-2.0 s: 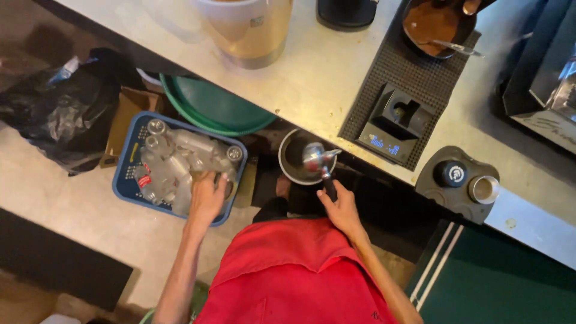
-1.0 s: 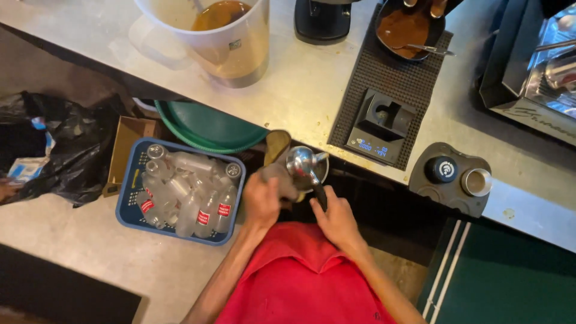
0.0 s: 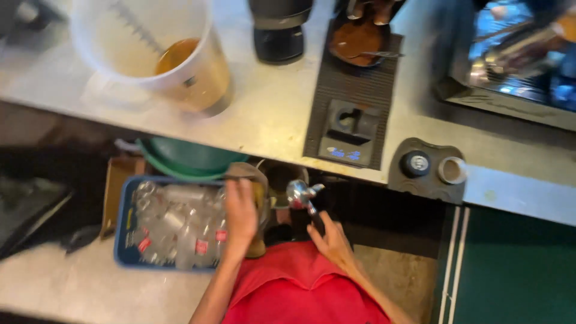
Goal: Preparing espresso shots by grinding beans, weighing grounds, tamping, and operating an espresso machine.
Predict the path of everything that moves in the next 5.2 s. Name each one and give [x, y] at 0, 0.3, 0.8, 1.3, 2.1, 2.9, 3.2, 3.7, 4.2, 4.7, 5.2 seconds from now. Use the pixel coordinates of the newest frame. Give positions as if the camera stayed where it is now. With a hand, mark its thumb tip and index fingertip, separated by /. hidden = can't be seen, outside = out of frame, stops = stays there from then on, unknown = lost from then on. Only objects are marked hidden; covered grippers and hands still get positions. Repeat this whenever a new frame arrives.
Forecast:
steel portafilter with black handle: [303, 199] [376, 220] [475, 243] [495, 224] [386, 109] [378, 122] [364, 119] [375, 120] stops
yellow-brown cleaning cloth: [254, 198] [283, 186] [278, 190] stops
metal dosing ring: [452, 170] [452, 170] [452, 170] [422, 151] [366, 114] [369, 122] [356, 118] stops
metal spoon: [378, 54] [378, 54] [378, 54] [378, 54] [378, 54] [378, 54] [378, 54] [378, 54] [373, 52] [388, 26] [391, 49]
left hand: [246, 188]/[245, 180] [289, 200]/[281, 187] [350, 230]/[340, 217] [498, 202]/[502, 181] [348, 142]/[351, 96] [341, 136]/[352, 100] [342, 138]/[352, 101] [313, 114]/[310, 109] [325, 52]/[316, 46] [329, 48]/[326, 46] [320, 69]/[320, 64]
right hand: [309, 228]/[313, 227] [365, 254]/[366, 246] [464, 258]/[460, 253] [500, 246]/[501, 244] [395, 127]/[399, 125] [381, 137]/[387, 136] [375, 131]/[383, 135] [372, 159]/[373, 182] [385, 51]/[394, 55] [394, 32]/[387, 30] [399, 52]/[391, 50]

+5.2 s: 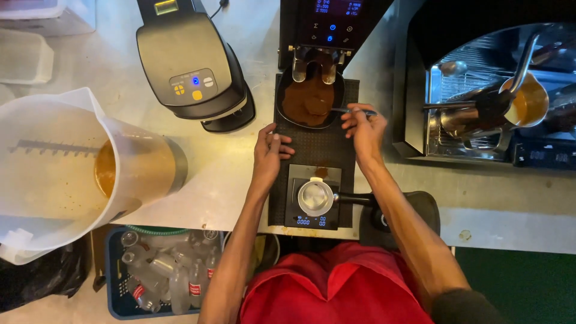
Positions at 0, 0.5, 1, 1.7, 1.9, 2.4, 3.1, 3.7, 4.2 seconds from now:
metal spoon: [346, 111] [354, 141] [332, 214] [332, 109] [337, 120] [358, 151] [352, 148] [333, 111] [353, 201]
left hand: [274, 138]/[275, 128] [254, 139]/[269, 127] [275, 177]/[295, 161] [253, 175]/[270, 163] [254, 169]/[272, 157] [275, 125]/[293, 112] [244, 177]/[267, 165] [236, 186]/[256, 174] [277, 161]/[292, 145]
right hand: [355, 112]/[347, 110] [374, 140]/[363, 137] [341, 228]/[337, 225] [337, 106]/[329, 105] [349, 116]/[341, 113] [381, 157]/[372, 150] [376, 164]/[365, 159] [348, 112]/[340, 108] [376, 213]/[368, 203]

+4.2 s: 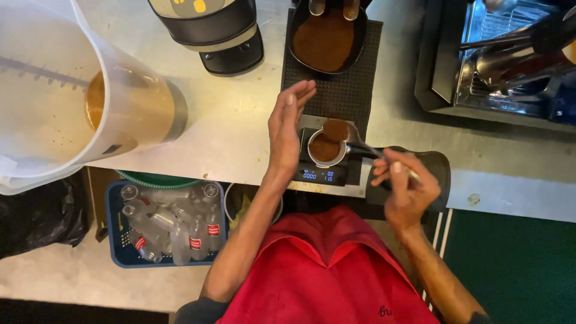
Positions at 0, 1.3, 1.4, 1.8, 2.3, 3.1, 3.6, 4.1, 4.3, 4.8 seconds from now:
steel portafilter with black handle: [346, 149] [346, 149] [346, 149] [346, 149] [346, 149] [346, 149] [346, 149] [346, 149] [346, 149] [375, 177]
metal dosing ring: [326, 148] [326, 148] [326, 148] [326, 148] [326, 148] [326, 148] [326, 148] [326, 148] [326, 148] [367, 172]
metal spoon: [370, 150] [361, 58] [370, 61] [375, 158] [371, 157] [374, 60] [355, 157] [360, 68] [336, 60] [341, 56]
left hand: [289, 99]/[306, 85] [263, 114]/[280, 101] [267, 103]/[284, 91] [280, 116]/[299, 99] [272, 122]/[295, 108] [259, 127]/[282, 114] [283, 121]/[304, 107] [263, 129]/[285, 115] [264, 136]/[279, 123] [281, 192]/[264, 174]
right hand: [394, 163]/[385, 154] [379, 63]/[371, 56] [393, 68]/[385, 61] [401, 173]/[391, 161] [396, 192]/[392, 178] [401, 67]/[391, 61] [377, 191]/[373, 182] [379, 74]/[371, 69] [364, 69]/[374, 57] [383, 191]/[389, 184]

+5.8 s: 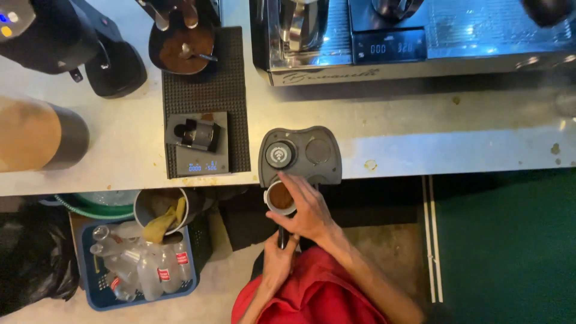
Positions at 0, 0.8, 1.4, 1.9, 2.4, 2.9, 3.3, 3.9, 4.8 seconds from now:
steel portafilter with black handle: [282, 209] [282, 209] [283, 203] [278, 217] [281, 205] [264, 211] [200, 170] [85, 97] [92, 107]
metal dosing ring: [281, 197] [282, 195] [316, 143] stops
round black coffee distributor with white logo: [280, 154] [280, 154] [279, 157] [276, 190] [283, 187] [282, 146] hidden hidden [277, 146]
left hand: [298, 234]/[294, 245] [288, 220]/[284, 241] [288, 223]/[279, 240] [287, 221]/[281, 240] [292, 216]/[288, 240] [282, 230]/[278, 241] unknown
right hand: [268, 213]/[280, 176] [293, 206]/[267, 180] [292, 167]/[264, 158] [292, 202]/[264, 190] [266, 196]/[286, 180] [261, 158]/[267, 135] [268, 117]/[273, 115] outside [17, 81]/outside

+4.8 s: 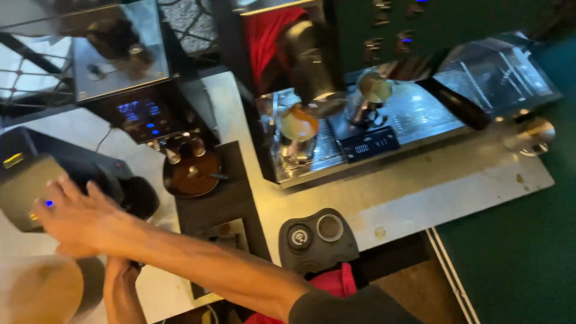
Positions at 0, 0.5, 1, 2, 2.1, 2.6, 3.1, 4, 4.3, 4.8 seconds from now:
steel portafilter with black handle: [127, 251] [129, 253] [346, 235] [492, 65] [494, 66] [575, 62] stops
flat black espresso scale: [364, 133] [364, 133] [364, 133] [364, 133] [364, 133] [364, 133] [368, 130] [448, 106] [471, 103] [471, 103]
small steel pitcher: [369, 99] [369, 99] [369, 99] [369, 99] [369, 99] [369, 99] [374, 103] [462, 77] [486, 71] [486, 71]
left hand: [144, 217]/[145, 227] [166, 265]/[161, 280] [382, 265]/[366, 259] [469, 201]/[459, 207] [485, 203]/[475, 212] [395, 169]/[385, 166] [349, 126]/[333, 111] [439, 97]/[417, 87] [557, 136]/[533, 120] [549, 172]/[536, 149]
right hand: [66, 253]/[40, 199] outside/[551, 104] outside [495, 55]/[490, 56] [503, 54]/[497, 54] outside/[547, 65] [410, 155]/[402, 143] [527, 140]/[522, 128] outside outside

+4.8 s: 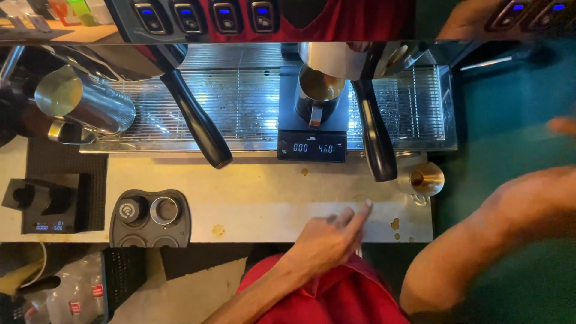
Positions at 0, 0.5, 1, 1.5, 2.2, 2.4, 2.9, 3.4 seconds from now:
steel portafilter with black handle: [189, 108] [189, 108] [192, 112] [110, 97] [95, 80] [107, 99] [127, 79] [142, 115]
left hand: [359, 232]/[364, 203] [310, 247]/[316, 232] [231, 264]/[237, 254] [175, 272]/[189, 257] [176, 281]/[189, 265] [172, 281]/[184, 265] [132, 271]/[142, 265] [88, 130]/[83, 133]
right hand: outside/[554, 107] [540, 67]/[535, 45] [173, 114]/[171, 108] [93, 92]/[100, 86] [80, 79]/[90, 71] [88, 101]/[94, 88] [101, 84]/[111, 78] [120, 128]/[128, 121]

